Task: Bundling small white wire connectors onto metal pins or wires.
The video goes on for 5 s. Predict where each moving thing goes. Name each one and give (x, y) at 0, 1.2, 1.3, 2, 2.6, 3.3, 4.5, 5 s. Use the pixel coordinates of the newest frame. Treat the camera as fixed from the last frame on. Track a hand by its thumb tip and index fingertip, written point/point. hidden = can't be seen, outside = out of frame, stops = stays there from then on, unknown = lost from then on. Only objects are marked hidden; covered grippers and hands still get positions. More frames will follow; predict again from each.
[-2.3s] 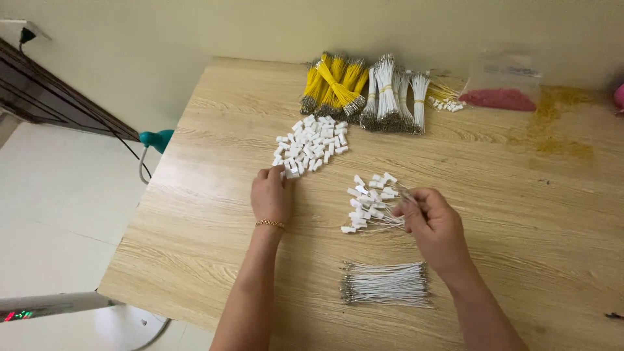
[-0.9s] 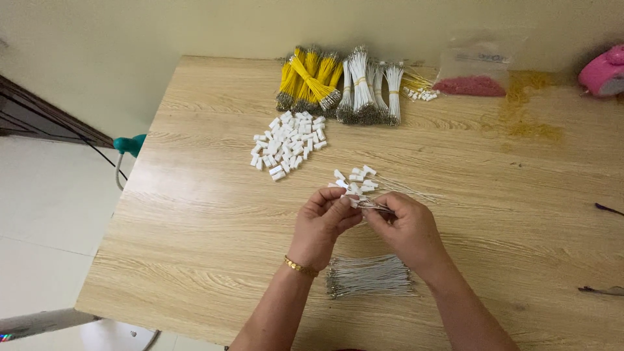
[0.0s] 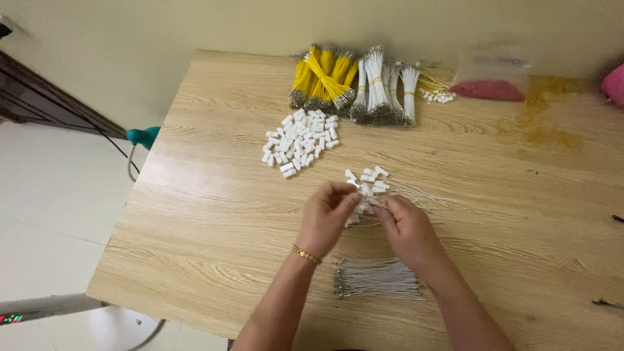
small bunch of white wires: (380, 205) (391, 205) (389, 205) (383, 206) (381, 204) (390, 196) (380, 209) (382, 209)
white plastic connector: (290, 174) (350, 195) (353, 195) (359, 198) (365, 204) hidden hidden hidden
white plastic connector: (287, 168) (287, 168) (287, 168) (287, 168) (287, 168) (282, 165) (355, 204) (358, 204)
left hand: (356, 196)/(357, 194) (348, 198)/(351, 191) (350, 198)/(352, 192) (349, 198)/(353, 200) (356, 200)/(358, 204) (294, 171)/(286, 165) (341, 196)/(351, 190) (344, 196)/(352, 193)
right hand: (376, 210)/(374, 209) (378, 211)/(377, 206) (378, 212)/(374, 203) (370, 212)/(370, 208) (375, 209)/(378, 206) (382, 202)/(377, 187) (372, 214)/(373, 207) (373, 212)/(377, 209)

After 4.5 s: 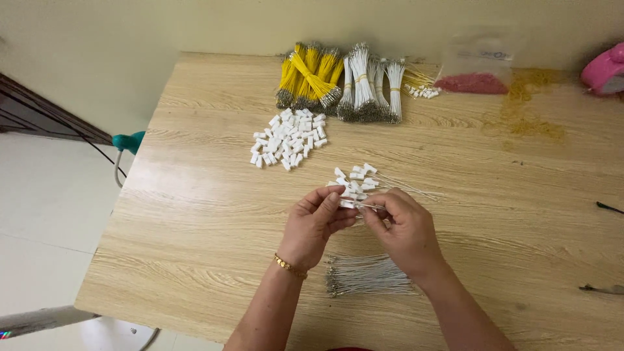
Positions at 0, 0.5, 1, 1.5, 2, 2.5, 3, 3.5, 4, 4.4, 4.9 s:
small bunch of white wires: (373, 208) (376, 208) (378, 209) (379, 193) (382, 200) (379, 203) (378, 207) (380, 210) (379, 205) (378, 210) (376, 199)
left hand: (334, 195)/(344, 189) (337, 196)/(345, 193) (348, 195)/(353, 195) (294, 170)/(284, 160) (294, 178)/(297, 172) (347, 197)/(356, 196) (335, 193)/(346, 188) (337, 196)/(347, 190) (340, 197)/(348, 191) (346, 201)/(353, 194) (317, 171)/(305, 165)
right hand: (365, 213)/(366, 205) (366, 210)/(370, 207) (368, 210)/(372, 209) (375, 201)/(372, 185) (375, 205)/(372, 200) (371, 208)/(368, 202) (372, 210)/(368, 202) (370, 214)/(370, 204) (372, 210)/(372, 202) (368, 212)/(370, 207) (373, 202)/(367, 194)

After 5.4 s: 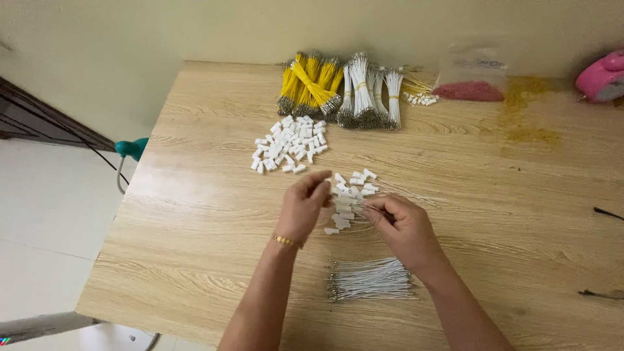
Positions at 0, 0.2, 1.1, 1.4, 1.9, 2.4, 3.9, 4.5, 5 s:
white plastic connector: (333, 189) (345, 196) (352, 198) (350, 197) (355, 200) (360, 203) hidden hidden hidden
white plastic connector: (299, 169) (299, 169) (299, 169) (299, 169) (299, 169) (299, 169) (354, 205) stops
left hand: (328, 184)/(330, 175) (338, 194)/(342, 186) (342, 196)/(344, 189) (338, 195)/(341, 188) (344, 198)/(346, 193) (348, 200)/(350, 195) (342, 197)/(346, 193) (344, 200)/(348, 191) (348, 202)/(351, 196)

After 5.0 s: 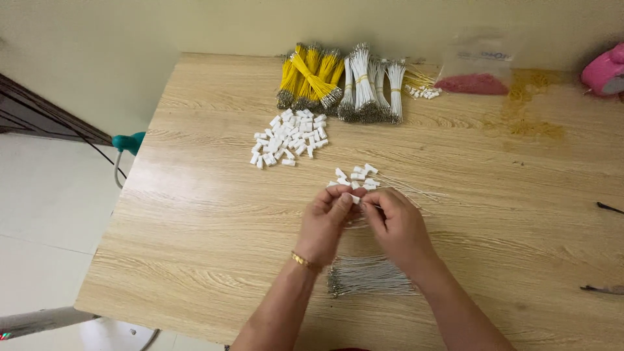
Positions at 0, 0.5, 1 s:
white plastic connector: (289, 162) (283, 158) (277, 155)
left hand: (346, 196)/(350, 190) (292, 160)/(291, 153) (287, 166)/(289, 158)
right hand: (362, 205)/(365, 202) (346, 271)/(349, 247) (348, 253)/(360, 258)

